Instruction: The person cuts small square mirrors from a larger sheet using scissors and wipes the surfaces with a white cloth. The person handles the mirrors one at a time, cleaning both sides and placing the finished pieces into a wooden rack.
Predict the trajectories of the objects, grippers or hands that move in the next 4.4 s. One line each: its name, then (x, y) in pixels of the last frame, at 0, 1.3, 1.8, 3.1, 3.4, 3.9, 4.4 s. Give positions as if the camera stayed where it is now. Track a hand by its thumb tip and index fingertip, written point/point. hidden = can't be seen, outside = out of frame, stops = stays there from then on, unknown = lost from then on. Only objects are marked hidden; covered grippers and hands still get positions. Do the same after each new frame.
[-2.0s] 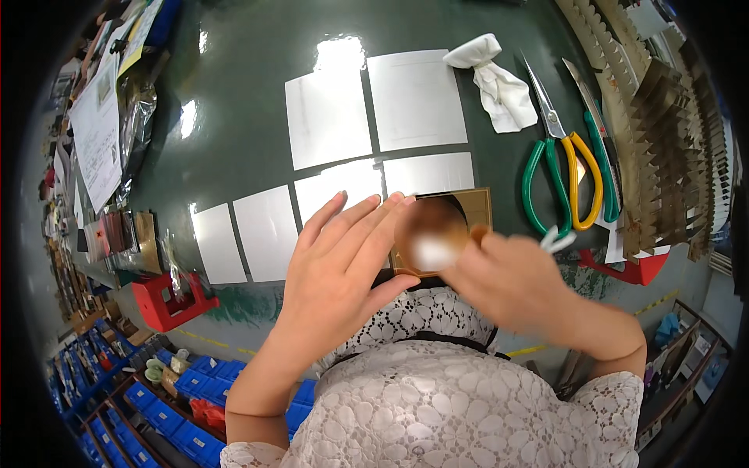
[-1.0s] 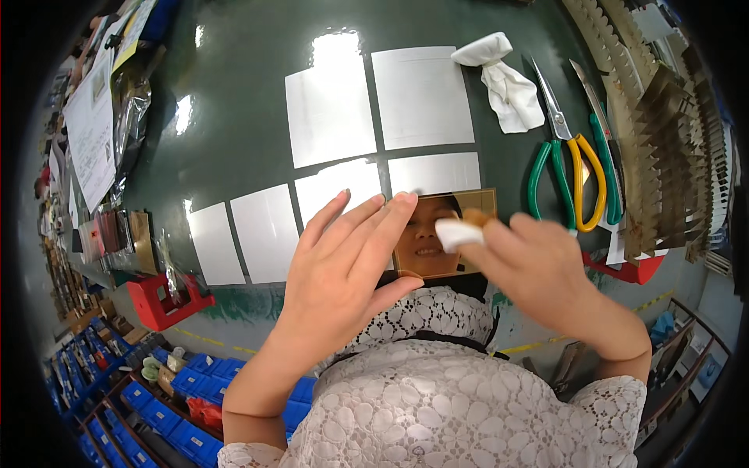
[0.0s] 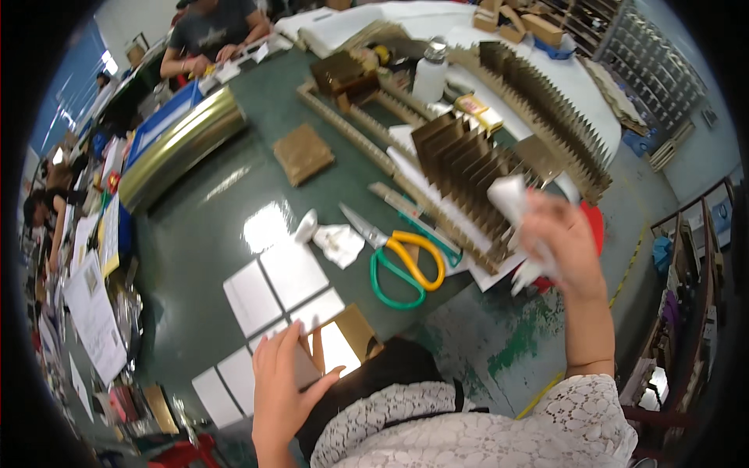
square gold mirror: (339, 343) (349, 345) stops
white wiping cloth: (513, 204) hidden (336, 333) (328, 342) (342, 343) (319, 336) (323, 335)
left hand: (334, 378)/(295, 327) (342, 396)/(323, 372) (343, 387)/(332, 374) stops
right hand: (522, 214)/(504, 193) (531, 188)/(522, 165) (364, 347)/(341, 335) (356, 351)/(343, 344) (371, 352)/(355, 343) (350, 346)/(326, 338) (360, 346)/(339, 337)

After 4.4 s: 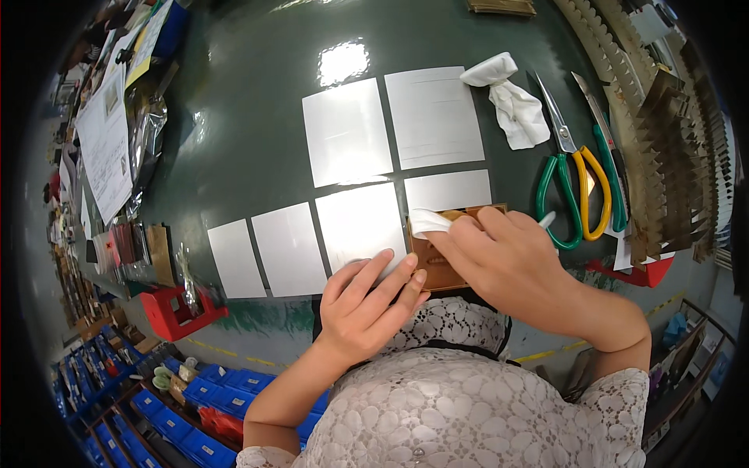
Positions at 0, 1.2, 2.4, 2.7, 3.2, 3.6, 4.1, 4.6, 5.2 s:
white wiping cloth: (428, 222) (444, 235) (432, 258) (434, 280) (446, 270) (450, 279) (470, 314) (473, 334) (486, 332)
left hand: (416, 292)/(418, 276) (415, 292)/(418, 274) (423, 290)/(411, 253) (416, 289)/(408, 237) (419, 288)/(408, 240) (418, 288)/(407, 241) (416, 299)/(412, 242) (447, 350)/(454, 329) (452, 349)/(451, 330)
right hand: (468, 259)/(451, 236) (474, 270)/(460, 252) (462, 284)/(449, 270) (462, 302)/(448, 291) (472, 296)/(458, 281) (467, 304)/(464, 295) (479, 329)/(459, 311) (494, 314)/(462, 316) (538, 305)/(521, 301)

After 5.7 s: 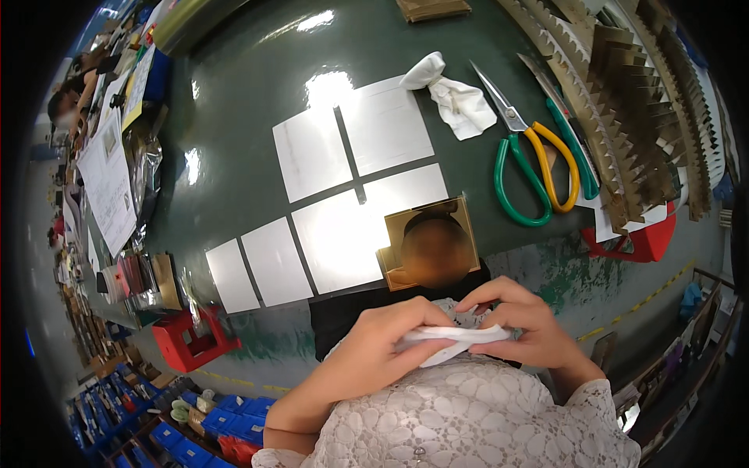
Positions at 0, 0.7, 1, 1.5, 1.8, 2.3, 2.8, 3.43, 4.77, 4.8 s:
square gold mirror: (428, 243) (428, 243) (420, 242) (425, 240) (426, 239) (425, 241) (428, 240) (438, 269) (417, 275) (414, 273)
white wiping cloth: (454, 338) (494, 275) (441, 250) (431, 267) (431, 267) (438, 240) (478, 270) (441, 265) stops
left hand: (448, 346)/(454, 324) (397, 294)/(378, 247) (404, 293)/(381, 210) (402, 292)/(386, 213) (404, 290)/(391, 218) (402, 289)/(392, 218) (418, 292)/(410, 201) (429, 309)/(426, 223) (408, 316)/(374, 233) (408, 316)/(372, 232)
right hand: (473, 359)/(481, 341) (491, 290)/(491, 270) (467, 275)/(450, 250) (452, 293)/(437, 272) (447, 291)/(435, 270) (461, 267)/(452, 246) (496, 287)/(479, 269) (462, 286)/(459, 266) (473, 278)/(472, 259) (469, 281)/(467, 263)

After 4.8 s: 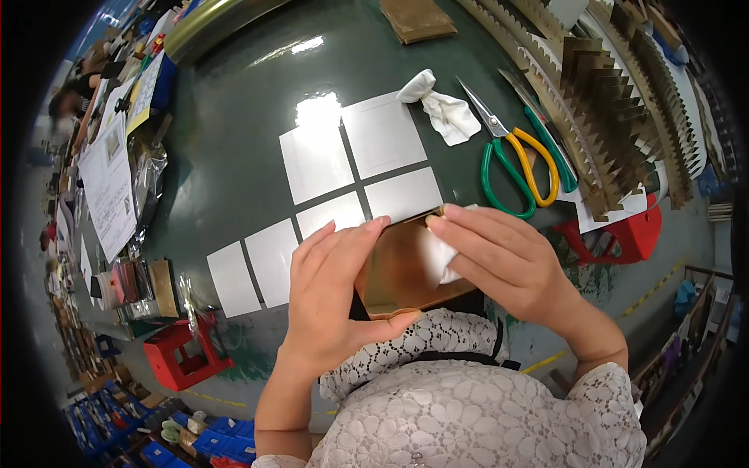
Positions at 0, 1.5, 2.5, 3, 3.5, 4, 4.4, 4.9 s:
square gold mirror: (413, 264) (408, 270) (438, 282) (435, 286) (441, 296) (437, 303) (420, 313) (398, 310)
white wiping cloth: (441, 257) (469, 243) (466, 267) (469, 296) (500, 221) (452, 224) (502, 245) (465, 277)
left hand: (408, 309)/(377, 222) (385, 329)/(378, 225) (391, 265)/(453, 252) (390, 269)/(452, 264) (403, 275)/(465, 272) (406, 280)/(458, 279) (373, 278)/(451, 287) (354, 279)/(431, 277)
right hand: (464, 270)/(462, 253) (461, 262)/(445, 241) (478, 292)/(466, 270) (479, 317)/(470, 306) (505, 247)/(502, 219) (463, 261)/(452, 230) (518, 261)/(507, 249) (490, 303)/(474, 288)

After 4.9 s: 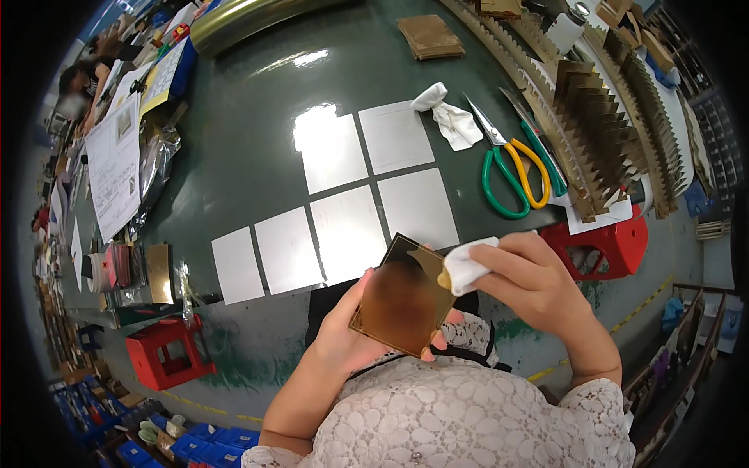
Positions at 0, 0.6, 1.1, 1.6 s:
square gold mirror: (405, 296) (385, 283) stops
white wiping cloth: (468, 266) (501, 255) (487, 268) (452, 295)
left hand: (365, 263)/(435, 267) (329, 258)/(401, 246) (332, 258)/(410, 251) (331, 259)/(398, 246)
right hand: (491, 290)/(477, 274) (513, 271)/(501, 257) (494, 289)/(489, 278) (462, 321)/(460, 313)

